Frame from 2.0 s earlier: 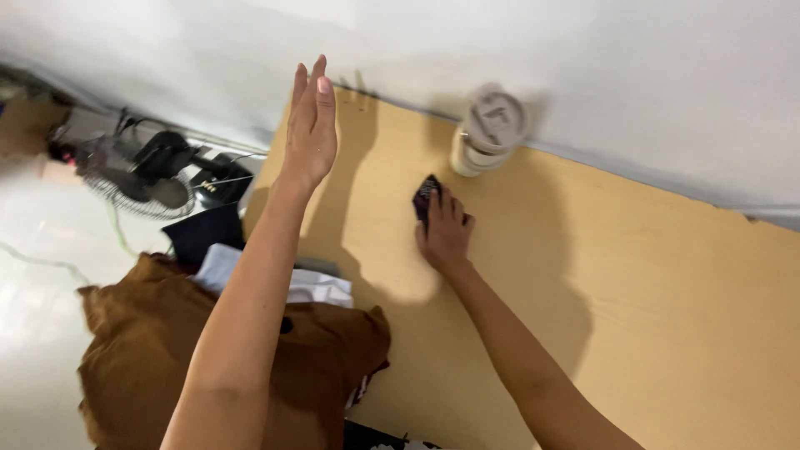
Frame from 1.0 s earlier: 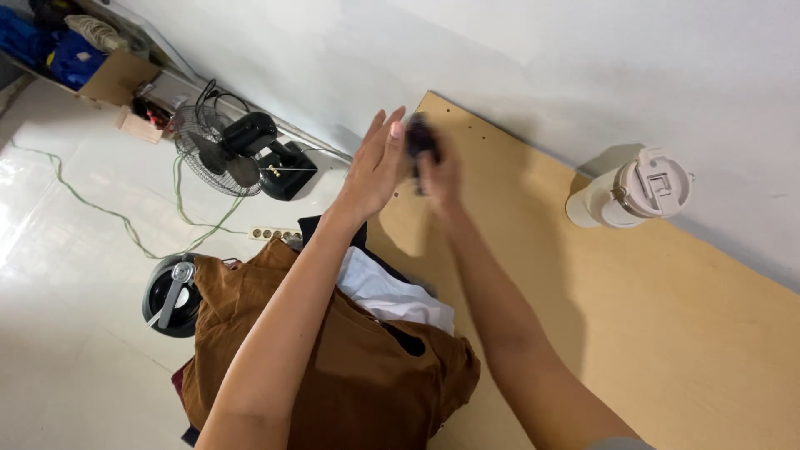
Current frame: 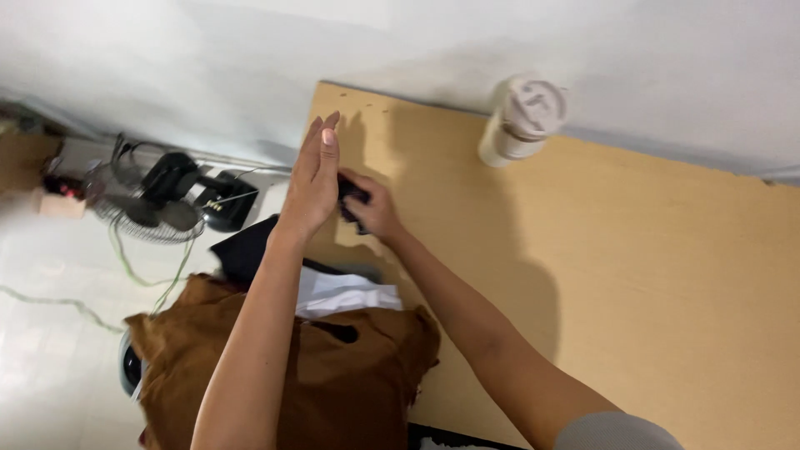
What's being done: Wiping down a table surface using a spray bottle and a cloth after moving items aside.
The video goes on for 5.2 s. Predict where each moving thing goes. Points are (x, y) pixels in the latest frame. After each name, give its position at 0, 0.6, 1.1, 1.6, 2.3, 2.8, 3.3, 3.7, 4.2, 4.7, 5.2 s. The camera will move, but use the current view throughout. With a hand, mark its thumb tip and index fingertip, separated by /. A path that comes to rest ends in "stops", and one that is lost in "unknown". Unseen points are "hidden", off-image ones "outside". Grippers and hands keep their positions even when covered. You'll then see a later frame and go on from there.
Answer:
dark patterned wiping cloth: (352, 200) (738, 223) (636, 155) (517, 161) (472, 352) (555, 433) outside (658, 413) (740, 335) (718, 293) (496, 396)
left hand: (328, 130)/(334, 114) (631, 191)/(608, 196) (594, 190)/(576, 195) (497, 202)/(487, 198) (485, 339)/(487, 315) (575, 401)/(571, 375) (727, 391)/(709, 370) (693, 392)/(677, 371) (684, 392)/(669, 369) (629, 399)/(615, 377) (502, 427)/(491, 403)
right hand: (347, 202)/(337, 171) (745, 219)/(768, 208) (620, 169)/(641, 137) (529, 187)/(509, 163) (494, 373)/(467, 362) (558, 446)/(541, 422) outside (662, 437)/(656, 416) (741, 339)/(742, 323) (710, 299)/(717, 277) (512, 422)/(492, 403)

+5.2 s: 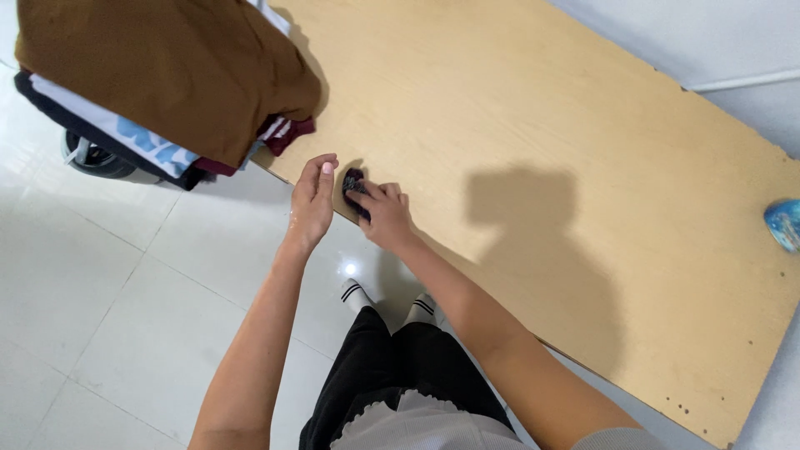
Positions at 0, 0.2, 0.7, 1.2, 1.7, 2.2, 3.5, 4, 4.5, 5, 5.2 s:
dark patterned wiping cloth: (355, 191) (353, 224) (595, 165) (393, 107) (325, 183) (551, 123) (279, 124) (258, 57) (271, 192) (464, 139) (368, 175)
left hand: (327, 163)/(333, 157) (330, 153)/(336, 148) (361, 129)/(368, 125) (291, 110)/(303, 106) (280, 105)/(293, 101) (303, 97)/(309, 96) (176, 80)/(205, 84) (175, 103)/(201, 103) (210, 98)/(237, 96) (279, 118)/(299, 109) (306, 119)/(325, 112)
right hand: (362, 221)/(349, 195) (355, 232)/(337, 211) (591, 160)/(607, 147) (390, 132)/(391, 96) (332, 199)/(312, 177) (548, 128)/(571, 114) (284, 130)/(267, 113) (280, 77)/(253, 45) (290, 204)/(264, 185) (458, 148)/(473, 129) (367, 196)/(369, 172)

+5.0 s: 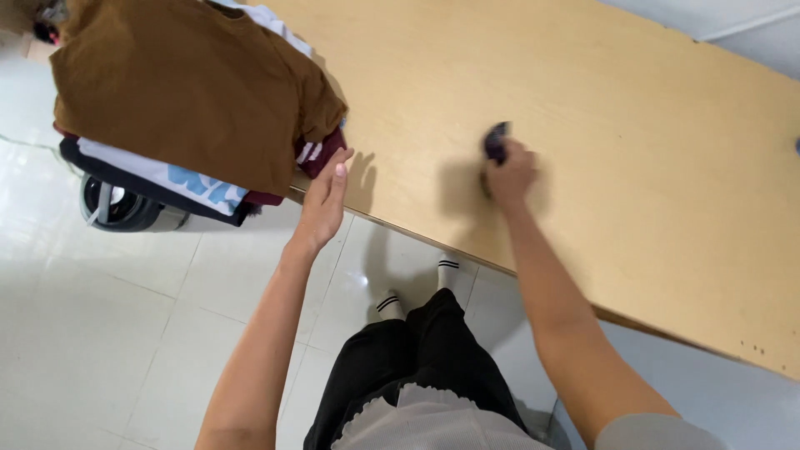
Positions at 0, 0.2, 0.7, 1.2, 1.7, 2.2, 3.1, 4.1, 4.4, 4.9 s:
dark patterned wiping cloth: (495, 150) (410, 200) (548, 238) (743, 351) (691, 267) (789, 310) (699, 155) (428, 238) (464, 260) (778, 247)
left hand: (342, 164)/(351, 151) (368, 160)/(376, 150) (555, 176)/(551, 170) (662, 211)/(643, 205) (717, 224)/(691, 218) (716, 218)/(687, 210) (615, 167)/(597, 165) (486, 151)/(480, 145) (529, 154)/(523, 145) (623, 173)/(608, 169)
right hand: (491, 160)/(502, 140) (412, 221)/(410, 197) (540, 257)/(549, 234) (745, 361)/(762, 351) (677, 288)/(686, 263) (766, 306)/(771, 301) (684, 175)/(697, 149) (432, 257)/(419, 248) (457, 257)/(443, 238) (768, 243)/outside

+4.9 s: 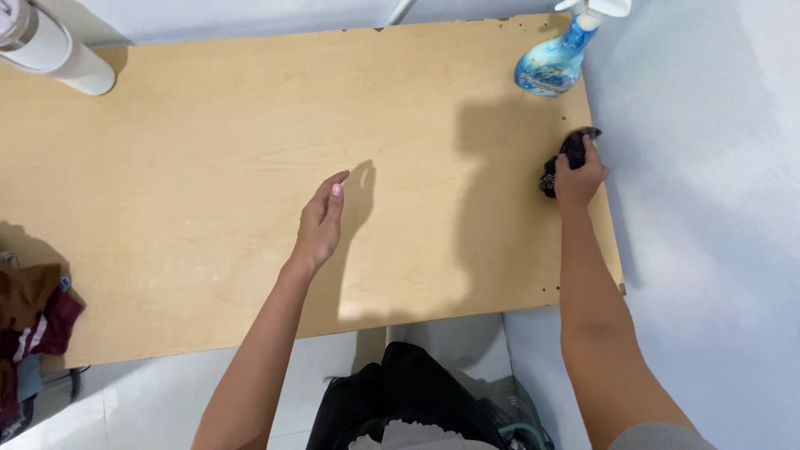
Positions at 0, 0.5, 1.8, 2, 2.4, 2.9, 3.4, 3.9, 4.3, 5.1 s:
dark patterned wiping cloth: (569, 157) (501, 117) (208, 234) (187, 299) (199, 347) (393, 225) (531, 212) (387, 175) (265, 219) (251, 345)
left hand: (338, 183)/(346, 174) (314, 166)/(322, 160) (134, 262)/(155, 242) (101, 303)/(127, 277) (81, 355)/(112, 320) (231, 285)/(249, 260) (359, 218)/(367, 202) (265, 242)/(275, 224) (130, 339)/(147, 311) (139, 322)/(161, 291)
right hand: (560, 157)/(580, 137) (490, 125)/(507, 100) (234, 252)/(201, 237) (211, 316)/(180, 306) (225, 358)/(190, 350) (393, 226)/(396, 204) (528, 215)/(540, 195) (386, 189)/(382, 162) (277, 232)/(255, 212) (250, 350)/(230, 336)

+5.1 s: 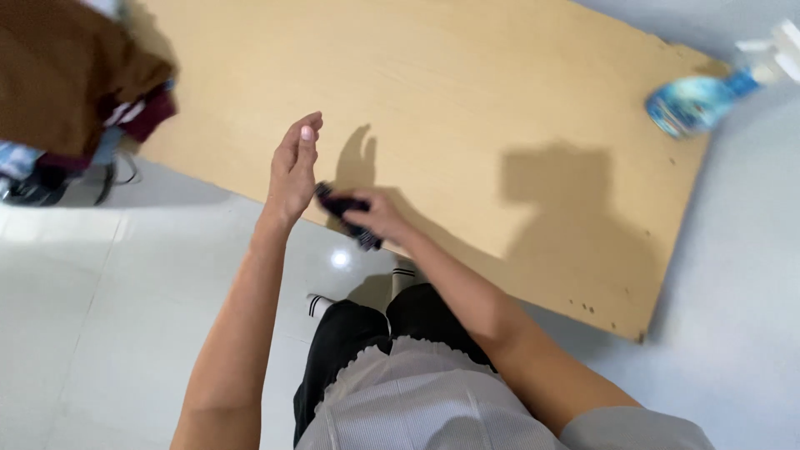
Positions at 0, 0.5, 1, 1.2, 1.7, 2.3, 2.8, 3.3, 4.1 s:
dark patterned wiping cloth: (348, 214) (650, 220) (553, 206) (489, 210) (410, 225) (516, 207) (356, 159) (233, 179) (95, 399)
left hand: (306, 128)/(318, 116) (525, 140)/(526, 134) (511, 149)/(508, 141) (472, 150)/(473, 141) (342, 169)/(353, 155) (239, 196)/(260, 178) (146, 234)/(168, 214) (83, 266)/(112, 245) outside
right hand: (346, 217)/(332, 197) (645, 220)/(656, 200) (544, 224)/(551, 200) (489, 230)/(485, 207) (413, 236)/(403, 218) (519, 200)/(526, 189) (354, 168)/(353, 144) (240, 192)/(221, 171) (87, 397)/(69, 403)

